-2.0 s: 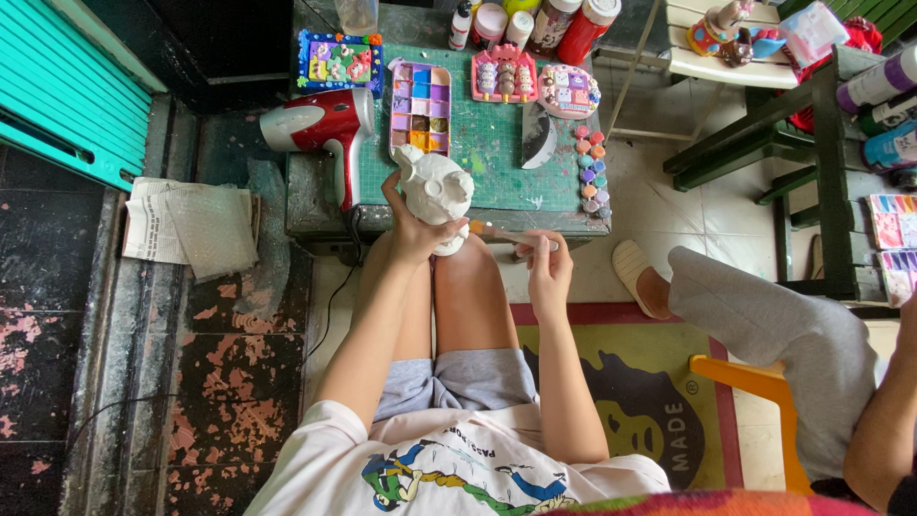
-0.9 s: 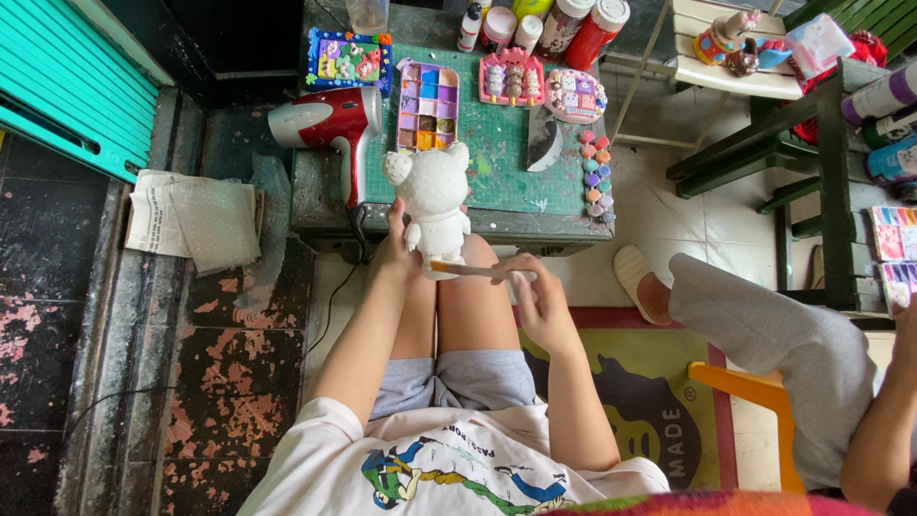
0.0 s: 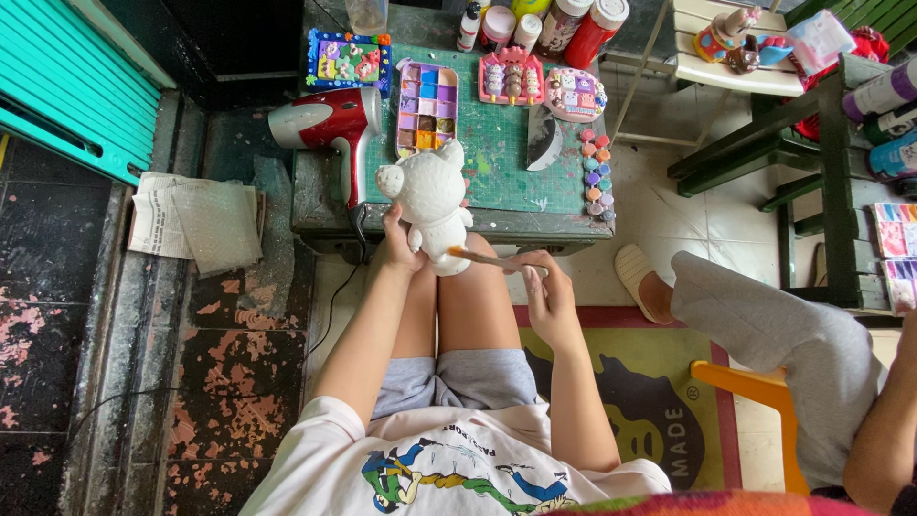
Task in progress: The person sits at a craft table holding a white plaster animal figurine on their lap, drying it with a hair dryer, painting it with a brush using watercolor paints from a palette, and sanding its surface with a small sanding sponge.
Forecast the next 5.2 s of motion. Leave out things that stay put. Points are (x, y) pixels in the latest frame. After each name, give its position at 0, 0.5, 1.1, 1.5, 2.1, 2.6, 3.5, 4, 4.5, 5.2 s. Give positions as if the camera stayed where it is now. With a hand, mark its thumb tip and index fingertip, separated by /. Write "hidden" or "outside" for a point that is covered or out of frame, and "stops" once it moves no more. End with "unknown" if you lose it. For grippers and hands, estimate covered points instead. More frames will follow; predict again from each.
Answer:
white plaster animal figurine: (434, 208) (429, 207) (444, 214) (446, 212) (440, 216) (452, 219) (455, 214) (458, 216) (462, 212) (471, 220)
paintbrush with orange bristles: (496, 261) (492, 239) (506, 217) (512, 205) (498, 217) (471, 244) (452, 243) (450, 254) (505, 216) (522, 256)
left hand: (394, 206)/(446, 173) (379, 191)/(440, 162) (403, 193)/(458, 179) (396, 187)/(459, 179) (382, 186)/(462, 173) (395, 202)/(447, 184) (433, 220)/(450, 186) (442, 238)/(439, 195) (485, 247)/(449, 179) (492, 246)/(452, 191)
right hand: (528, 264)/(519, 257) (521, 267)/(511, 250) (523, 242)/(516, 228) (525, 228)/(517, 211) (521, 244)/(511, 234) (507, 248)/(495, 239) (470, 252)/(463, 239) (479, 265)/(468, 251) (532, 238)/(515, 225) (531, 255)/(518, 244)

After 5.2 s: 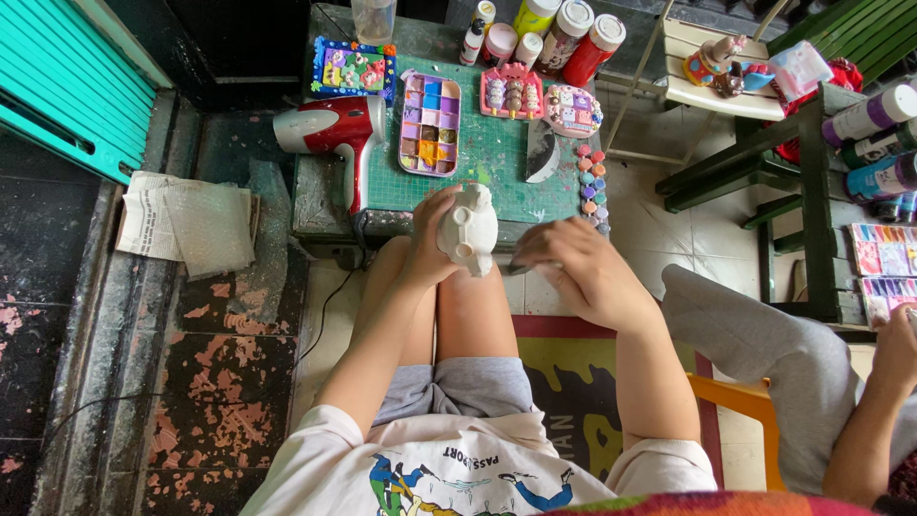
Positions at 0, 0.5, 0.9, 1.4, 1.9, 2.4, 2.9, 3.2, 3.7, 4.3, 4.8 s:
white plaster animal figurine: (468, 229) (468, 228) (463, 223) (471, 218) (468, 212) (462, 199) (459, 198) (460, 195) (454, 199) (452, 212) (455, 214)
paintbrush with orange bristles: (523, 267) (538, 240) (519, 226) (519, 214) (521, 196) (518, 243) (531, 254) (524, 246) (522, 248) (501, 232) (533, 233)
left hand: (488, 256)/(452, 201) (484, 245)/(450, 195) (481, 239)/(439, 190) (480, 232)/(447, 191) (476, 227)/(438, 186) (487, 226)/(427, 178) (482, 222)/(411, 177) (477, 225)/(430, 174) (471, 221)/(423, 172) (459, 225)/(443, 195) (444, 218)/(444, 195)
right hand: (531, 266)/(519, 255) (538, 244)/(528, 231) (549, 235)/(537, 230) (554, 206)/(545, 207) (552, 193)/(543, 191) (554, 257)/(546, 246) (561, 273)/(551, 259) (553, 258)/(541, 249) (552, 261)/(539, 250) (541, 255)/(527, 244) (554, 246)/(546, 236)

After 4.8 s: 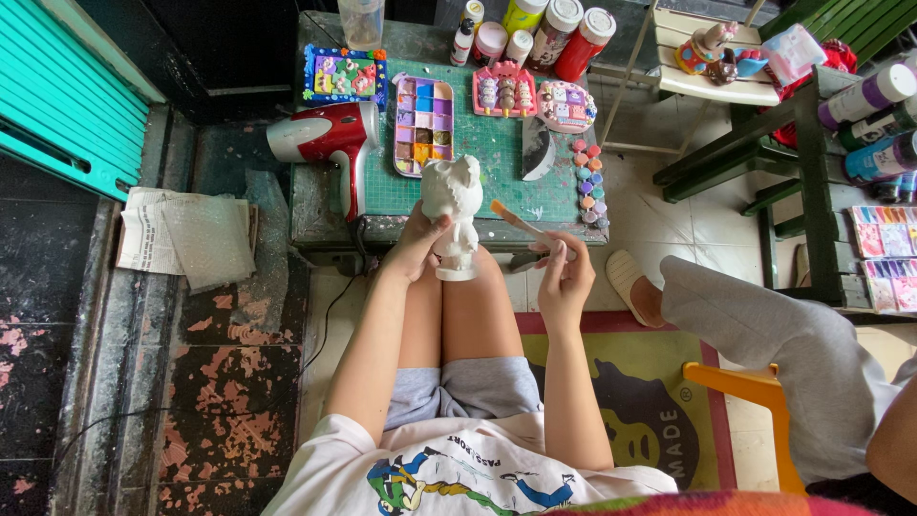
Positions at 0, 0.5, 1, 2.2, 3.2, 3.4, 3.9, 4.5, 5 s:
white plaster animal figurine: (453, 215) (445, 207) (437, 205) (441, 204) (443, 200) stops
paintbrush with orange bristles: (532, 231) (509, 234) (478, 261) (500, 215) (462, 217) (449, 223) (446, 217) (443, 257) (460, 262)
left hand: (442, 220)/(441, 197) (443, 214)/(423, 187) (445, 212)/(410, 189) (399, 200)/(415, 176) (401, 203)/(428, 183) (401, 202)/(430, 183) (396, 200)/(431, 182) (392, 201)/(414, 181) (392, 197)/(418, 176)
right hand: (554, 242)/(545, 233) (526, 258)/(518, 246) (493, 281)/(489, 273) (514, 242)/(508, 228) (476, 243)/(469, 229) (470, 241)/(465, 229) (467, 232)/(463, 221) (463, 286)/(450, 269) (478, 288)/(463, 274)

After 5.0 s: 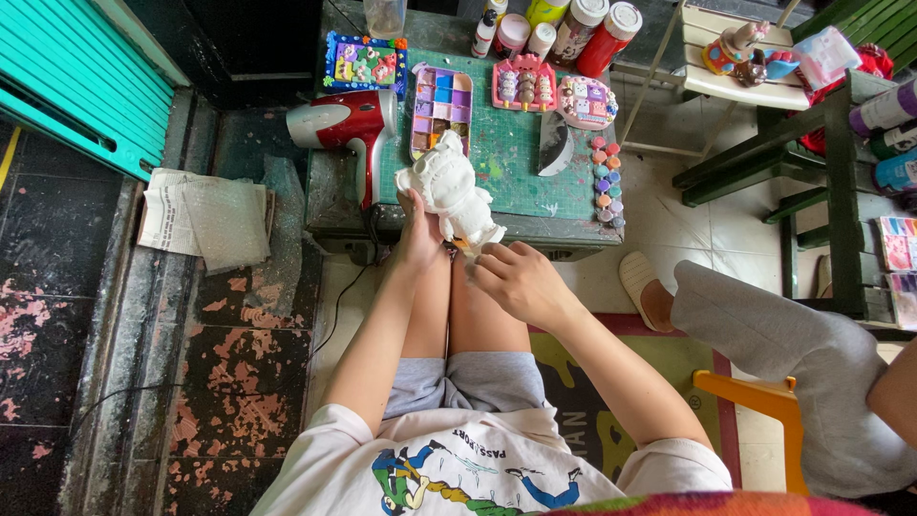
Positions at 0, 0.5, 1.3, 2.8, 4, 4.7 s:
paintbrush with orange bristles: (471, 255) (500, 243) (488, 276) (508, 263) (464, 272) (509, 239)
left hand: (407, 187)/(433, 168) (403, 191)/(442, 176) (405, 203)/(436, 183) (428, 214)/(413, 178) (402, 187)/(428, 171) (403, 182)/(432, 170)
right hand: (488, 282)/(474, 267) (513, 258)/(511, 248) (509, 276)/(507, 269) (532, 266)/(526, 260) (485, 284)/(480, 274) (530, 248)/(523, 238)

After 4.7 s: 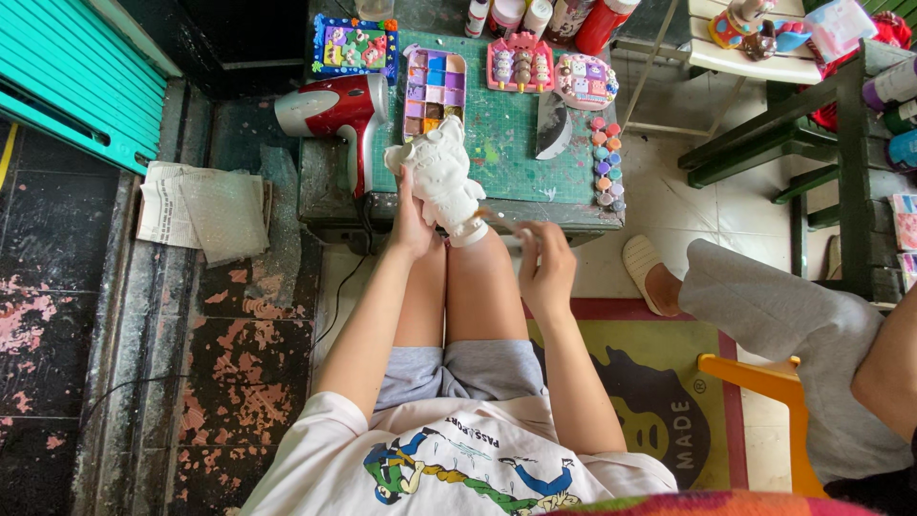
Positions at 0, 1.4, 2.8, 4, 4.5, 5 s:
white plaster animal figurine: (441, 181) (443, 183) (447, 178) (424, 203) (430, 205) (435, 205)
paintbrush with orange bristles: (507, 225) (506, 234) (485, 242) (482, 236) (478, 223) (487, 203)
left hand: (400, 169)/(429, 157) (399, 167)/(428, 154) (431, 178)/(415, 154) (383, 186)/(449, 181) (392, 187)/(451, 178) (404, 186)/(461, 191)
right hand: (528, 234)/(521, 224) (540, 242)/(529, 234) (515, 253)/(508, 249) (533, 235)/(516, 233) (524, 228)/(512, 221) (523, 229)/(514, 216)

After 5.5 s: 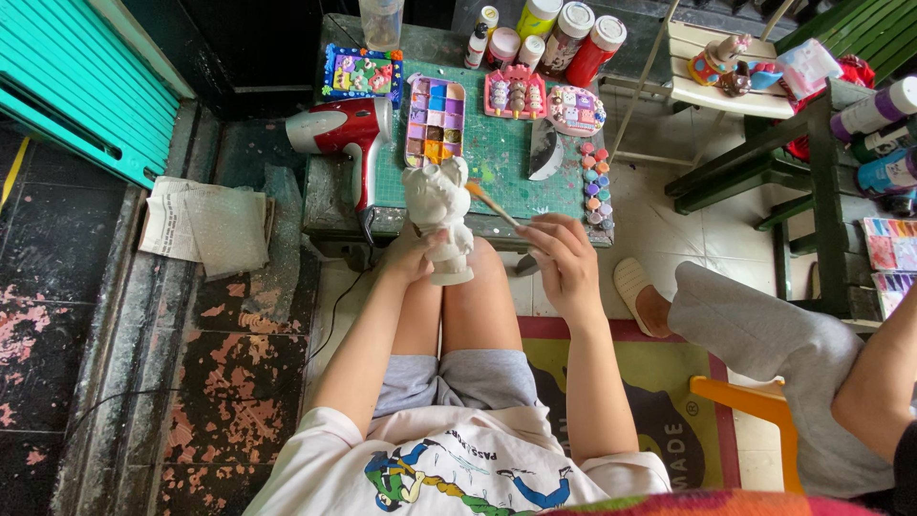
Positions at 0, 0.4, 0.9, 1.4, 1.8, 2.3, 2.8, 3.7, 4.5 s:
white plaster animal figurine: (441, 216) (463, 206) (492, 219) (499, 217) (495, 212) (490, 212) (463, 205) stops
paintbrush with orange bristles: (506, 215) (562, 218) (529, 235) (506, 228) (492, 241) (489, 250) (470, 253) (474, 252) (490, 255)
left hand: (441, 233)/(431, 199) (479, 235)/(430, 190) (490, 249)/(462, 205) (493, 246)/(471, 205) (492, 248)/(473, 205) (490, 241)/(461, 202) (476, 233)/(437, 197) (478, 245)/(442, 193) (435, 209)/(438, 190)
right hand: (527, 248)/(517, 231) (602, 244)/(592, 232) (547, 267)/(539, 251) (517, 262)/(520, 248) (498, 241)/(504, 233) (498, 275)/(501, 260) (486, 284)/(479, 265) (491, 276)/(484, 258) (504, 272)/(501, 256)

